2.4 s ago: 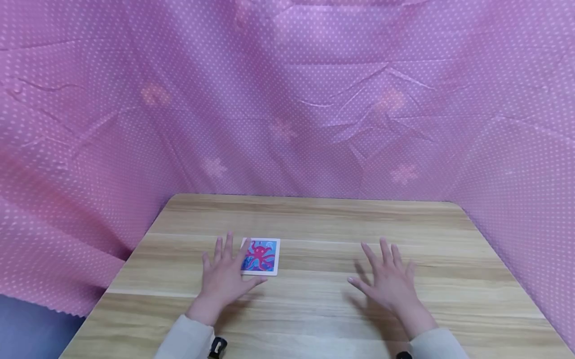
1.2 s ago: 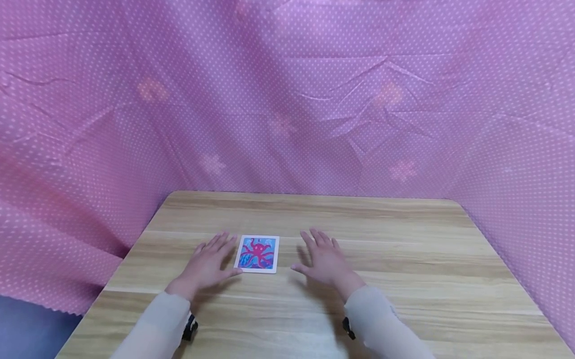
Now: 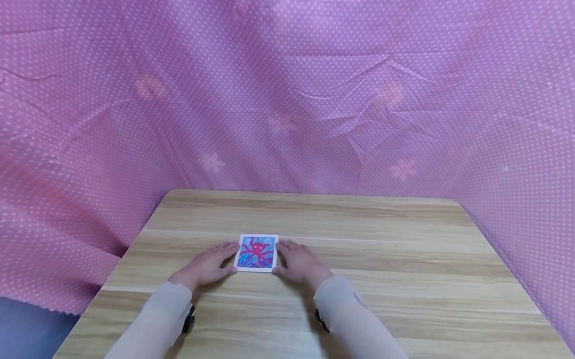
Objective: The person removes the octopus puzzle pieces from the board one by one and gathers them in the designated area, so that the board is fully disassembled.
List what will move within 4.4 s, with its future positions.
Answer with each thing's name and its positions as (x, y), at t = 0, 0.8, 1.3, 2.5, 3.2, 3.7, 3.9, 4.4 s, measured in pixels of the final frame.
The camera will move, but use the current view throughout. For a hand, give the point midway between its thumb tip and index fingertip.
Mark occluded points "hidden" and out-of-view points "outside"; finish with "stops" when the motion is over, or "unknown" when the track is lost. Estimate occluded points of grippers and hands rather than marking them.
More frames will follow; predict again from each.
white square octopus puzzle board: (256, 253) (273, 259) (289, 265) (316, 284) (316, 294) (316, 300) (316, 300) (320, 307)
left hand: (235, 256) (252, 263) (267, 269) unknown
right hand: (271, 256) (288, 263) (304, 270) (332, 291) (332, 301) (333, 305) stops

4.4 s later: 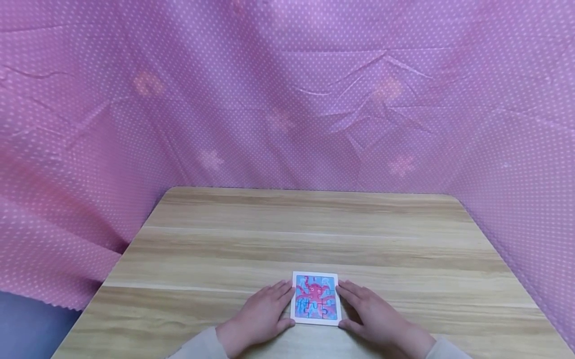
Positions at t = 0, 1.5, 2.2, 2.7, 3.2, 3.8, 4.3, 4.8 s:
left hand: (292, 305) (295, 308) (306, 320) (305, 320) (305, 319) (305, 315) stops
right hand: (332, 303) (296, 282) (302, 291) (302, 293) (302, 291) (302, 287) (302, 286) (305, 280)

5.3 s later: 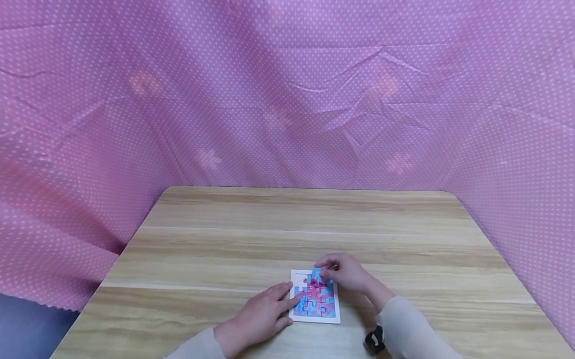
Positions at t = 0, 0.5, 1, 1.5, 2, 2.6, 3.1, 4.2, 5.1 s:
blue corner puzzle piece with pink tab: (317, 276) (339, 276) (351, 275) (352, 273) (354, 278) stops
blue edge puzzle piece with octopus head top: (312, 281) (312, 281) (312, 281) (312, 281) (312, 281) (312, 281) (312, 281) (314, 278) (320, 268)
right hand: (314, 270) (336, 270) (346, 270) (349, 267) (339, 265) (315, 268) (305, 275) (305, 278) (317, 264)

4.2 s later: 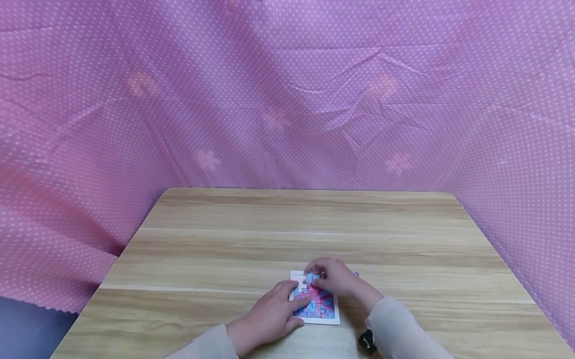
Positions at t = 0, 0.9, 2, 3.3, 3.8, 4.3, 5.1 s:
blue edge puzzle piece with octopus head top: (313, 279) (319, 269) (371, 280) stops
left hand: (304, 310) (303, 306) (306, 311) (306, 308) (312, 309) (319, 311) unknown
right hand: (304, 279) (315, 265) (367, 276) (360, 269) (333, 277) (321, 283) (312, 278)

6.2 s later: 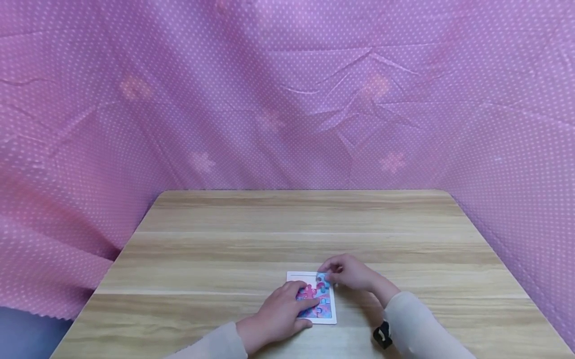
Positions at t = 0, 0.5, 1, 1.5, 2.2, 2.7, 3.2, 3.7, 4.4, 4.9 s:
blue corner puzzle piece with tentacle tip: (323, 279) (347, 271) (369, 273) (388, 276) (394, 278) stops
left hand: (314, 311) (314, 311) (314, 310) (313, 308) (314, 309) (315, 310) (307, 304) (294, 308) (292, 313) (292, 317)
right hand: (319, 275) (342, 265) (364, 268) (383, 271) (389, 272) (376, 270) (342, 270) (313, 273) (299, 283) (297, 290)

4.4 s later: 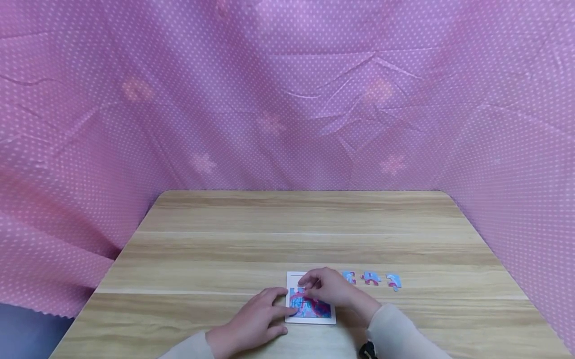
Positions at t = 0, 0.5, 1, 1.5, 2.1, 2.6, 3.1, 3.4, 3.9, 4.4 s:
blue edge puzzle piece with pink tentacles: (296, 294) (296, 294) (297, 300) (301, 292) (329, 288) (345, 292) (351, 301) (352, 303) (353, 307) hidden
right hand: (298, 289) (295, 296) (296, 295) (303, 285) (329, 282) (344, 288) (352, 296) (352, 298) (334, 295) (312, 295)

